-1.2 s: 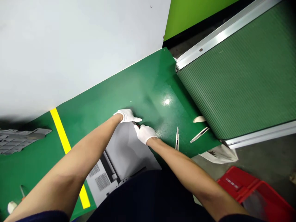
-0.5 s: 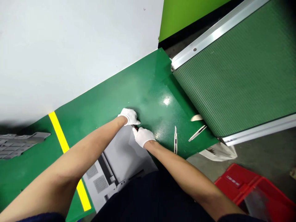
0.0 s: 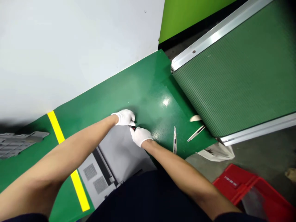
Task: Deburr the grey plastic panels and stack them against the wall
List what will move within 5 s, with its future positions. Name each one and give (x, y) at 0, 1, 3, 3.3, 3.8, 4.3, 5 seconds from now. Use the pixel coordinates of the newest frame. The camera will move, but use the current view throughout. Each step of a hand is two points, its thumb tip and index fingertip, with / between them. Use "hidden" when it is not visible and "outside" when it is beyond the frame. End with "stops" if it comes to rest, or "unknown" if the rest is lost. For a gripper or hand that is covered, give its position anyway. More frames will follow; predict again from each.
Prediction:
grey plastic panel: (116, 164) (116, 164) (98, 190) outside outside outside outside
black-handled cutting pliers: (135, 129) (139, 124) (148, 129) stops
white utility knife: (175, 141) (175, 141) (175, 145) (166, 171) hidden outside outside
left hand: (135, 126)/(133, 124) (131, 93)/(125, 100) outside/(4, 159) outside outside outside outside
right hand: (131, 129)/(137, 133) (138, 124)/(142, 131) (171, 136)/(172, 132) (158, 155)/(159, 150) unknown

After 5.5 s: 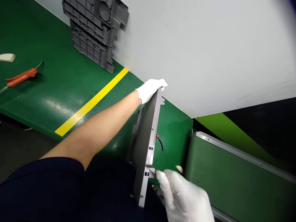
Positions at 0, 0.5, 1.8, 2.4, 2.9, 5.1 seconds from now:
grey plastic panel: (147, 145) (147, 145) (146, 147) (145, 147) (145, 146) (163, 155)
white utility knife: (156, 173) (177, 152) (165, 97) (163, 102) (178, 110) (191, 148)
left hand: (169, 84)/(162, 90) (171, 83)/(162, 90) (169, 80)/(163, 91) (169, 80)/(163, 91) (169, 88)/(166, 91) (133, 95)/(134, 103)
right hand: (162, 176)/(165, 187) (169, 146)/(167, 153) (163, 95)/(170, 105) (162, 99)/(170, 110) (180, 104)/(173, 119) (173, 149)/(173, 147)

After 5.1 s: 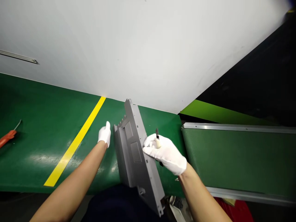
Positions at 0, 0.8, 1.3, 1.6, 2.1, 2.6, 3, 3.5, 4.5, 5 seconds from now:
grey plastic panel: (138, 157) (130, 153) (131, 154) (131, 154) (131, 154) (130, 154) (130, 150) (128, 153) stops
white utility knife: (158, 142) (149, 179) (139, 178) (139, 179) (138, 182) (137, 188) (138, 167) (133, 110) stops
left hand: (111, 118)/(115, 124) (132, 101)/(127, 104) (132, 101)/(127, 104) (132, 101)/(128, 103) (132, 102)/(128, 103) (131, 101)/(128, 103) (132, 102)/(129, 103) (128, 94)/(127, 103) stops
right hand: (143, 149)/(146, 147) (147, 172)/(153, 185) (137, 175)/(150, 186) (139, 178)/(151, 188) (139, 183)/(151, 191) (139, 186)/(153, 196) (123, 187)/(136, 178) (132, 108)/(141, 116) (128, 106)/(140, 112) (129, 108)/(141, 114)

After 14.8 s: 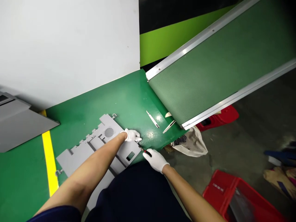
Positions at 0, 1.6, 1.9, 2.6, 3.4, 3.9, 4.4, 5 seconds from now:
grey plastic panel: (99, 159) (99, 159) (99, 159) (99, 159) (99, 159) (105, 158) (106, 160) (107, 162)
black-handled cutting pliers: (146, 152) (142, 145) (142, 146) (143, 146) (145, 146) (127, 130) (119, 123) (119, 124)
left hand: (142, 140)/(137, 141) (143, 141)/(138, 141) (143, 141)/(139, 141) (142, 142)/(139, 143) (133, 123)/(132, 126) (103, 118)/(104, 116) unknown
right hand: (145, 153)/(146, 153) (142, 146)/(145, 151) (141, 146)/(146, 151) unknown

